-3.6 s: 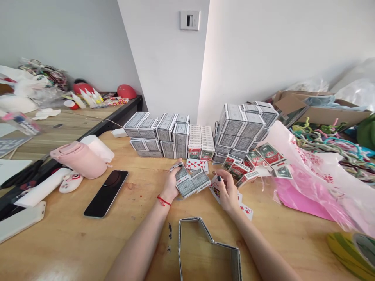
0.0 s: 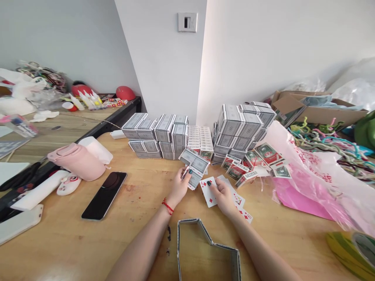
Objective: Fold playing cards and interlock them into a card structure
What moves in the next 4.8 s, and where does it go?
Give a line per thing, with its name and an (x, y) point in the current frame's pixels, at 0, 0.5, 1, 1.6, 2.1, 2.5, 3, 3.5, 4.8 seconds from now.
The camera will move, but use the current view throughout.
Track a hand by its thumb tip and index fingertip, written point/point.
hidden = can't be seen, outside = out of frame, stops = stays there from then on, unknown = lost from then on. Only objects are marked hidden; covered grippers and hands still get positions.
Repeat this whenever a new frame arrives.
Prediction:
left hand: (192, 172)/(191, 170) (191, 172)/(191, 171) (191, 172)/(191, 170) (191, 172)/(191, 170) (192, 172)/(191, 170) (192, 173)/(192, 173) (193, 174)/(192, 178) stops

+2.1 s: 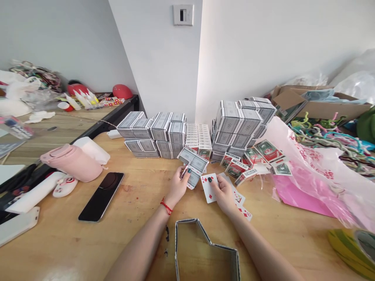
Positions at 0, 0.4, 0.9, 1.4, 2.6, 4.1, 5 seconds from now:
interlocked folded card piece with grey patterned backs: (193, 166) (194, 168) (193, 172) (193, 172) (194, 170) (196, 170) (198, 172)
two of diamonds playing card: (210, 188) (211, 188) (205, 189) (205, 189) (206, 189) (204, 199) (207, 202)
left hand: (190, 172)/(190, 169) (191, 173)/(190, 172) (192, 174)/(190, 177) (192, 173)/(191, 177) (192, 174)/(191, 176) (192, 173)/(191, 172) (194, 176)/(193, 176)
right hand: (210, 180)/(208, 179) (211, 180)/(209, 180) (205, 182)/(204, 178) (205, 182)/(204, 178) (206, 183)/(204, 179) (200, 189)/(202, 192) (201, 193)/(198, 195)

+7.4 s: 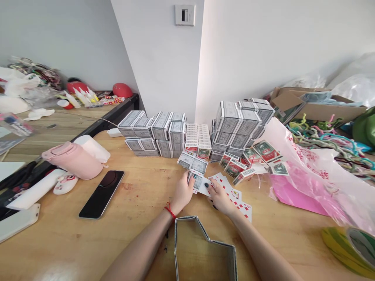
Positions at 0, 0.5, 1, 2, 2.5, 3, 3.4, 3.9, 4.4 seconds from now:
left hand: (194, 178)/(195, 173) (190, 174)/(193, 173) (190, 176)/(194, 175) (188, 173)/(191, 175) (189, 175)/(193, 173) stops
right hand: (205, 185)/(205, 186) (205, 182)/(206, 183) (205, 182)/(207, 186) (201, 185)/(204, 197) (202, 185)/(208, 201) (203, 185)/(209, 201) (203, 185)/(208, 200) (203, 185)/(209, 198) (202, 185)/(205, 197)

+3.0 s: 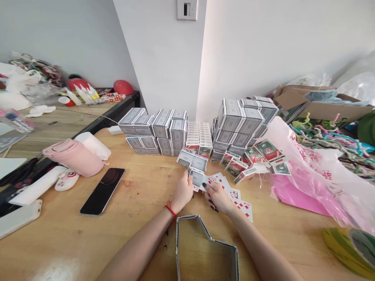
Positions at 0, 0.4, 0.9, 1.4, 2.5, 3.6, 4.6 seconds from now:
left hand: (191, 175)/(194, 170) (192, 175)/(195, 168) (192, 175)/(194, 168) (192, 173)/(195, 168) (192, 173)/(194, 175) (195, 178)/(196, 177) (196, 182)/(197, 182)
right hand: (204, 184)/(209, 199) (203, 183)/(209, 198) (203, 183)/(209, 197) (203, 184)/(205, 196) (206, 181)/(208, 188) (205, 187)/(206, 191) (206, 188)/(207, 192)

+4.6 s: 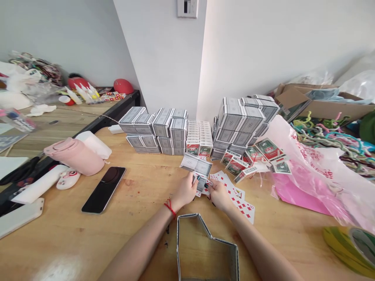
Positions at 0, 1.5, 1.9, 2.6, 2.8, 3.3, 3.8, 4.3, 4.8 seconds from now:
interlocked folded card piece with grey patterned backs: (197, 173) (199, 191) (198, 189) (197, 189) (197, 189) (197, 191) stops
two of diamonds playing card: (205, 187) (203, 176) (202, 176) (202, 176) (201, 177) stops
left hand: (197, 181)/(197, 181) (201, 184)/(204, 177) (192, 176)/(199, 171) (194, 177)/(195, 169) (194, 178)/(195, 170) (197, 182)/(198, 176) (197, 181)/(194, 182) (198, 180)/(196, 181) (198, 180)/(198, 181)
right hand: (207, 187)/(207, 191) (214, 176)/(209, 171) (212, 179)/(209, 175) (211, 179)/(209, 176) (212, 180)/(209, 177) (210, 181)/(206, 179) (211, 178)/(212, 181) stops

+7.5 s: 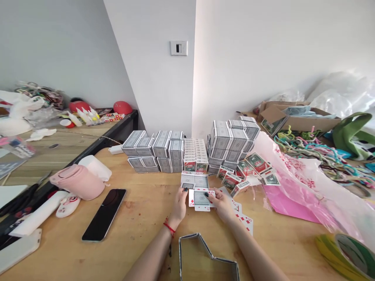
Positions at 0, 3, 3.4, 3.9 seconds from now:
interlocked folded card piece with grey patterned backs: (197, 190) (196, 195) (192, 186) (190, 186)
right hand: (208, 195)/(205, 191) (201, 199)/(208, 204) (198, 189)/(198, 194) (199, 189)/(200, 193)

